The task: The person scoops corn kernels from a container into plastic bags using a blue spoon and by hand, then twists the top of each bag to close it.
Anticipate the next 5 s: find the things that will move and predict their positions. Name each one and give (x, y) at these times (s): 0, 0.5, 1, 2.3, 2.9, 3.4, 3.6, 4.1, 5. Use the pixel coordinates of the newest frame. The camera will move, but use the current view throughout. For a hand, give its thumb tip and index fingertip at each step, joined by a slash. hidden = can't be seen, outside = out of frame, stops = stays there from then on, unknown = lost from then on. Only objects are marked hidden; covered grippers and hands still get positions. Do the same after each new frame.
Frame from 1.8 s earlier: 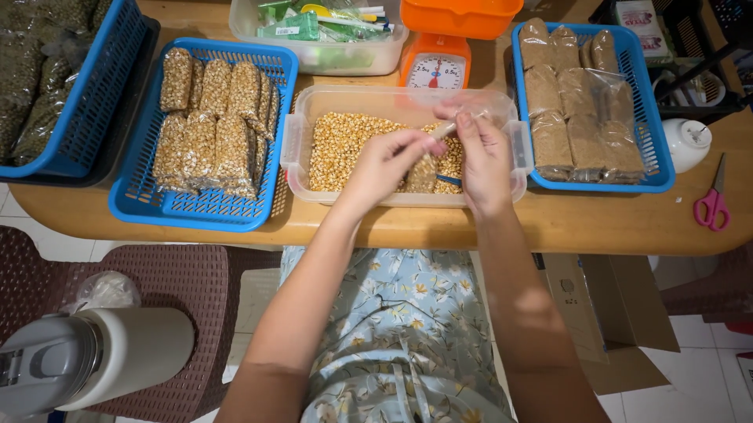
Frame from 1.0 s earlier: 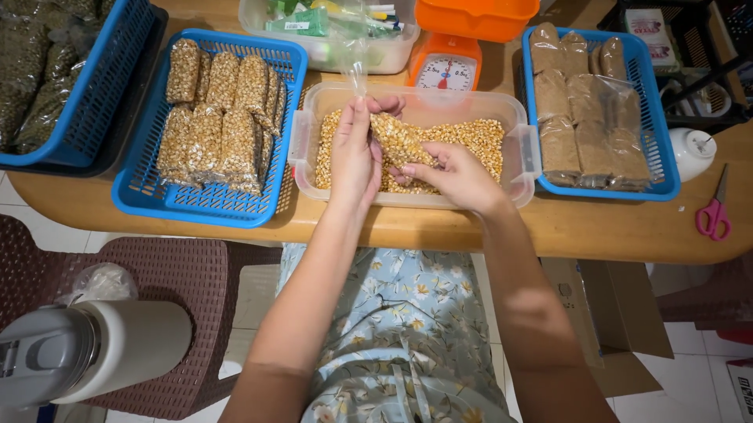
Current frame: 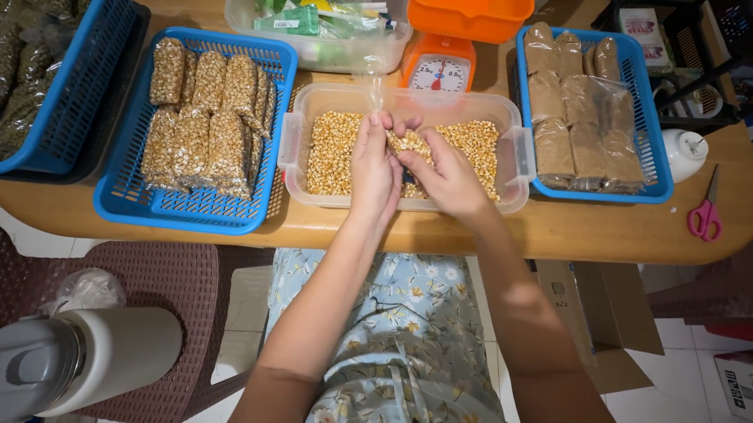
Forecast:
clear plastic bag of corn kernels: (407, 145) (409, 147) (413, 146) (414, 148) (414, 150) (415, 149) (416, 147) (434, 164) (424, 155)
left hand: (370, 115)/(387, 126) (370, 121)/(391, 129) (378, 122)/(401, 127) (387, 122)/(409, 128) (389, 123)/(410, 131) (388, 122)/(410, 130) (388, 114)/(409, 127) (437, 137)/(442, 151) (427, 120)/(437, 117)
right hand: (399, 152)/(408, 145) (398, 153)/(410, 137) (403, 153)/(415, 139) (405, 154)/(419, 142) (405, 155)/(418, 142) (404, 156)/(418, 142) (403, 149)/(415, 138) (438, 127)/(424, 129) (426, 144)/(430, 105)

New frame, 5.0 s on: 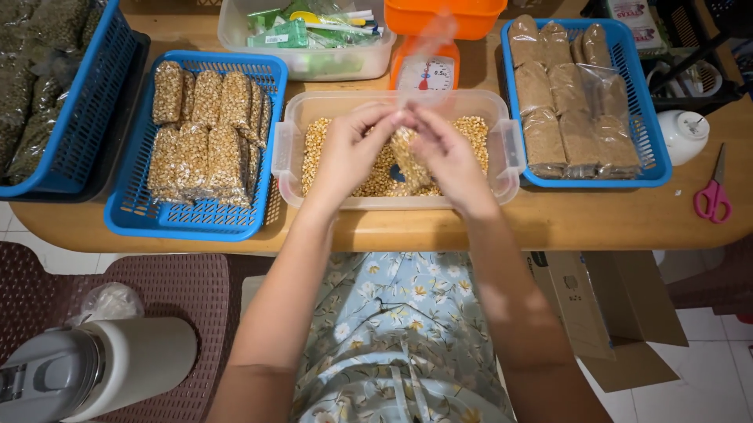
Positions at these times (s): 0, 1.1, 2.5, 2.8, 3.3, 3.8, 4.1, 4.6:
clear plastic bag of corn kernels: (408, 153) (410, 141) (408, 143) (407, 143) (407, 143) (406, 144) (410, 151) (410, 169)
left hand: (407, 118)/(417, 115) (377, 114)/(400, 126) (378, 122)/(403, 134) (379, 120)/(404, 134) (380, 121)/(404, 133) (381, 115)/(403, 131) (387, 101)/(408, 122) (423, 132)/(430, 138)
right hand: (410, 142)/(412, 104) (395, 140)/(400, 133) (396, 145)/(405, 140) (395, 145)/(406, 141) (395, 144)/(405, 140) (396, 141)/(405, 136) (431, 123)/(417, 106) (441, 117)/(415, 102)

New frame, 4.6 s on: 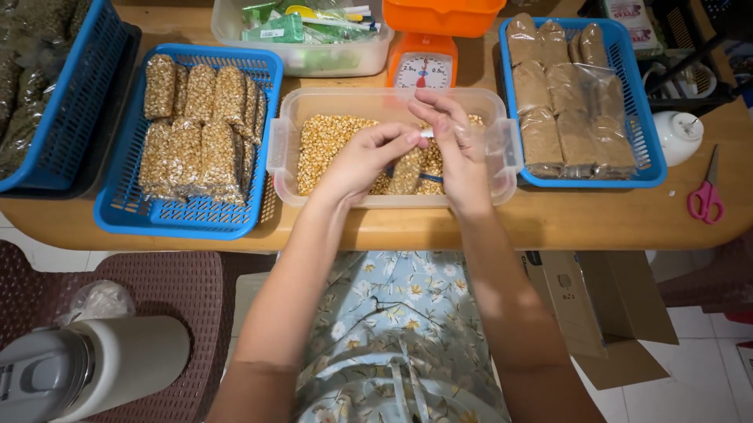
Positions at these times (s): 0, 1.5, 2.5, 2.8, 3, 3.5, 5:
clear plastic bag of corn kernels: (407, 168) (396, 144) (396, 143) (386, 137) (392, 139) (403, 135) (409, 143)
left hand: (421, 131)/(427, 137) (394, 110)/(397, 104) (386, 99)/(393, 97) (372, 89)/(382, 86) (379, 97)/(390, 95) (378, 102)/(396, 114) (373, 116)/(396, 122)
right hand: (439, 116)/(413, 100) (398, 140)/(397, 149) (380, 168)/(379, 157) (378, 176)/(372, 159) (380, 169)/(382, 127) (404, 139)/(398, 152) (396, 143)/(405, 143)

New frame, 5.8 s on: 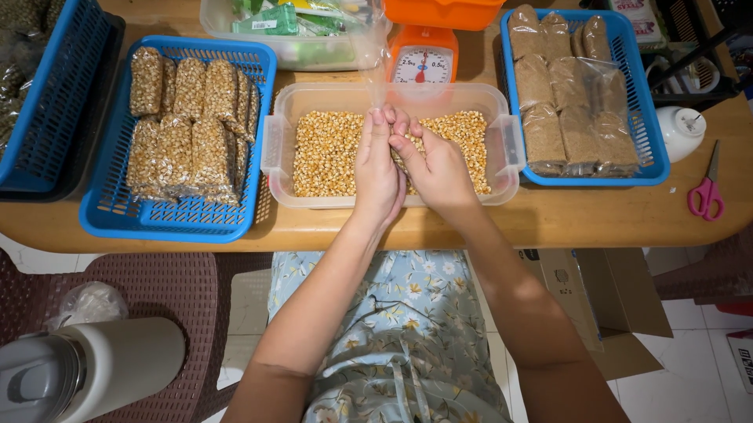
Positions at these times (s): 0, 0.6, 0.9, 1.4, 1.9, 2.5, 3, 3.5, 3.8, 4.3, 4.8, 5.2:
clear plastic bag of corn kernels: (409, 141) (408, 142) (408, 142) (408, 141) (409, 141) (409, 141) (398, 149) (382, 161) (384, 152) (435, 185) (421, 117) (377, 132)
left hand: (372, 115)/(396, 121) (373, 114)/(396, 122) (373, 115)/(396, 121) (372, 115)/(394, 120) (372, 114)/(394, 120) (372, 112)/(396, 120) (369, 90)/(391, 112) (385, 157)/(381, 174) (369, 145)/(370, 164) (469, 156)/(482, 155) (410, 74)/(424, 70) (388, 76)/(401, 68)
right hand: (394, 140)/(402, 143) (393, 140)/(402, 147) (393, 140)/(402, 146) (394, 139)/(403, 144) (398, 139)/(405, 144) (397, 137)/(406, 145) (415, 140)/(431, 107) (385, 157)/(388, 143) (413, 164)/(427, 170) (430, 102)/(439, 89) (387, 122)/(369, 117) (417, 112)/(388, 111)

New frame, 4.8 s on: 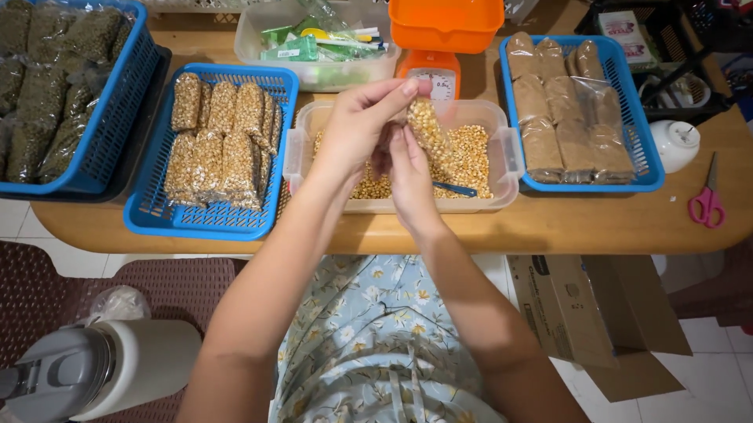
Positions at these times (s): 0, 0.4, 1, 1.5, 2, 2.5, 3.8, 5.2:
clear plastic bag of corn kernels: (425, 125) (386, 135) (382, 133) (382, 139) (384, 141) (385, 145) (385, 148) (394, 138)
left hand: (414, 87)/(426, 84) (395, 87)/(406, 82) (355, 98)/(369, 103) (344, 105)/(363, 109) (349, 110)/(368, 111) (351, 118)/(369, 117) (349, 118)/(369, 120) (392, 132)/(394, 146)
right hand: (395, 131)/(379, 127) (422, 121)/(397, 122) (375, 158)/(373, 148) (370, 145)/(384, 138) (376, 146)/(388, 135) (378, 153)/(390, 141) (380, 156)/(391, 142) (409, 126)/(390, 127)

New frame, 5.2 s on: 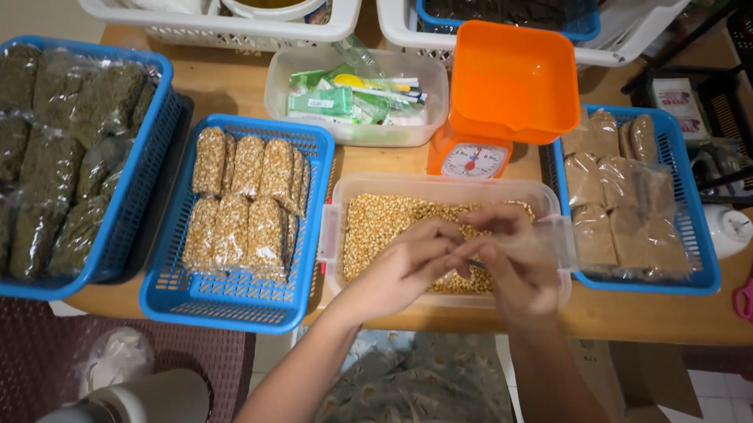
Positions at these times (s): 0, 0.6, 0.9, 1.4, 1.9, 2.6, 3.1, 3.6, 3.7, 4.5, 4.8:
clear plastic bag of corn kernels: (461, 261) (450, 261) (439, 252) (461, 243) (446, 247) (441, 248) (442, 250) (442, 252) (443, 252) (449, 271) (459, 280)
left hand: (464, 261)/(462, 271) (440, 233)/(453, 243) (414, 212)/(434, 231) (437, 205)/(449, 217) (416, 214)/(434, 223) (410, 221)/(430, 224) (414, 222)/(430, 226) (412, 222)/(433, 228) (412, 221)/(434, 230) (455, 230)/(474, 240) (466, 247)/(477, 263)
right hand: (480, 250)/(455, 241) (479, 234)/(456, 183) (430, 274)/(426, 226) (458, 259)/(446, 229) (431, 252)/(440, 243) (424, 253)/(436, 236) (424, 252)/(437, 236) (422, 255)/(436, 240) (423, 256)/(436, 243) (496, 206)/(459, 212) (528, 191)/(489, 202)

